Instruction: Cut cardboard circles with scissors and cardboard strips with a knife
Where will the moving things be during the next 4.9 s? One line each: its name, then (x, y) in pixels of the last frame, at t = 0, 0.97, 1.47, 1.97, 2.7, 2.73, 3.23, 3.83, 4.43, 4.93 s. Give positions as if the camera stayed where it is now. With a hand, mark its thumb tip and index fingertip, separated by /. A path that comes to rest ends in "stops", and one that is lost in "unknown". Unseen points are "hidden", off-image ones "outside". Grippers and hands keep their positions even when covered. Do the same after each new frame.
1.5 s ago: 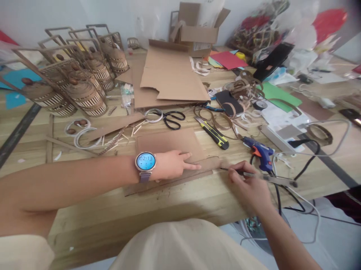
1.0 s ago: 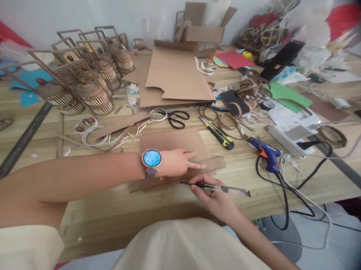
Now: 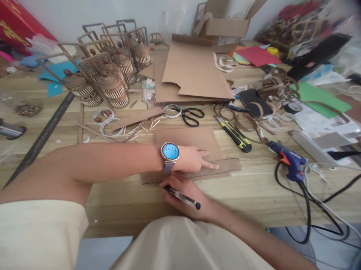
black and clear pen: (182, 197) (186, 197) (253, 190) (186, 193) (231, 184) (237, 182) (303, 170) (200, 128) stops
yellow and black utility knife: (235, 134) (235, 134) (235, 134) (235, 134) (235, 134) (235, 134) (235, 134) (230, 131) (256, 142) (240, 171)
long cardboard strip: (193, 173) (193, 173) (193, 173) (193, 173) (193, 173) (193, 173) (193, 173) (196, 171) (180, 143) (180, 143)
left hand: (185, 162)/(181, 171) (181, 163)/(180, 172) (173, 164)/(180, 171) (179, 163)/(181, 170) (174, 164)/(183, 173) (173, 165)/(182, 174) (176, 165)/(182, 174) (185, 177)/(183, 177) (181, 185)/(183, 174) (166, 176)/(179, 172)
right hand: (166, 190)/(162, 192) (170, 189)/(167, 192) (219, 179)/(218, 183) (169, 189)/(163, 190) (208, 178)/(205, 182) (212, 177)/(209, 181) (266, 157)/(262, 154) (227, 134)/(230, 132) (245, 138)/(246, 141) (237, 164)/(231, 169)

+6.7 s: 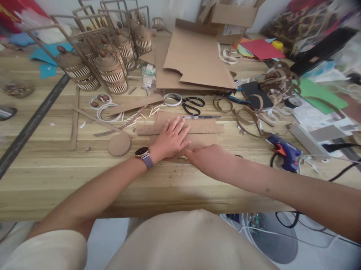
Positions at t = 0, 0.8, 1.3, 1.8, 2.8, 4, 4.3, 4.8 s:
yellow and black utility knife: (212, 158) (214, 157) (214, 157) (217, 159) (223, 158) (238, 161) (245, 163) (254, 163)
right hand: (199, 157)/(189, 154) (198, 156)/(184, 150) (198, 154)/(188, 152) (206, 156)/(193, 157) (212, 158)/(199, 161) (223, 160)/(209, 162) (230, 160)/(214, 161) (235, 161)/(214, 159)

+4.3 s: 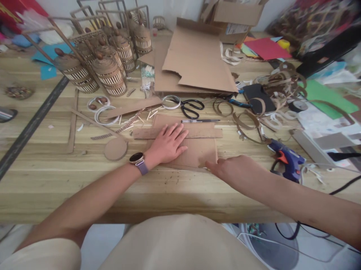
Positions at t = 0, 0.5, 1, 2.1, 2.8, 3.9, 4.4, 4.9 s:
yellow and black utility knife: (243, 172) (251, 173) (257, 174) hidden (208, 169) (210, 164) (230, 167) (261, 174)
right hand: (228, 167)/(211, 167) (233, 168)/(212, 165) (242, 169)/(219, 165) unknown

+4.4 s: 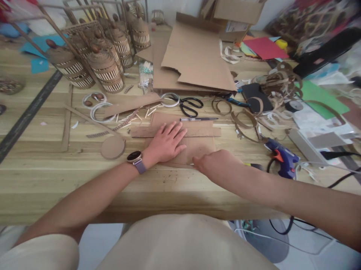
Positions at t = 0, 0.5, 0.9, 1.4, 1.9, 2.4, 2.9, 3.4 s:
yellow and black utility knife: (228, 166) (258, 173) (255, 174) (248, 167) (206, 165) (210, 162) (271, 175) (253, 172)
right hand: (213, 164)/(201, 165) (237, 168)/(225, 169) (228, 170)/(231, 172) (219, 165)/(219, 162) (186, 164)/(187, 161) (195, 160)/(186, 158) (242, 169)/(240, 171) (225, 166)/(225, 165)

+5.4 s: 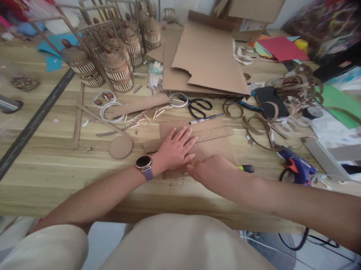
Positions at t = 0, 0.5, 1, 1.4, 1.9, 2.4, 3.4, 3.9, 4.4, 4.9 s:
yellow and black utility knife: (221, 170) (235, 169) (217, 172) (207, 170) (207, 170) (222, 168) (201, 171) (202, 170) (200, 170) (198, 171)
right hand: (206, 170)/(191, 169) (216, 169)/(206, 169) (195, 173)/(194, 167) (193, 169)/(187, 169) (195, 171)/(188, 173) (208, 171)/(194, 170) (187, 169)/(184, 172) (189, 171)/(182, 173) unknown

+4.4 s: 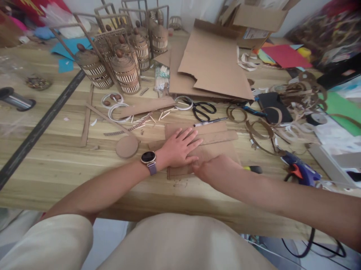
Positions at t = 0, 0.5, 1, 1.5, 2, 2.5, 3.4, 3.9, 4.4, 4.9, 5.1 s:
yellow and black utility knife: (205, 171) (202, 172) (204, 173) (212, 172) (221, 171) (203, 171) (222, 171) (267, 155) (261, 153) stops
left hand: (198, 159)/(201, 140) (197, 157)/(201, 140) (197, 158)/(201, 140) (198, 159)/(201, 140) (198, 159)/(201, 140) (197, 156)/(201, 140) (197, 158)/(201, 140) (195, 156)/(198, 139) (170, 183)/(169, 168) (174, 169)/(176, 157) (177, 169)/(181, 156)

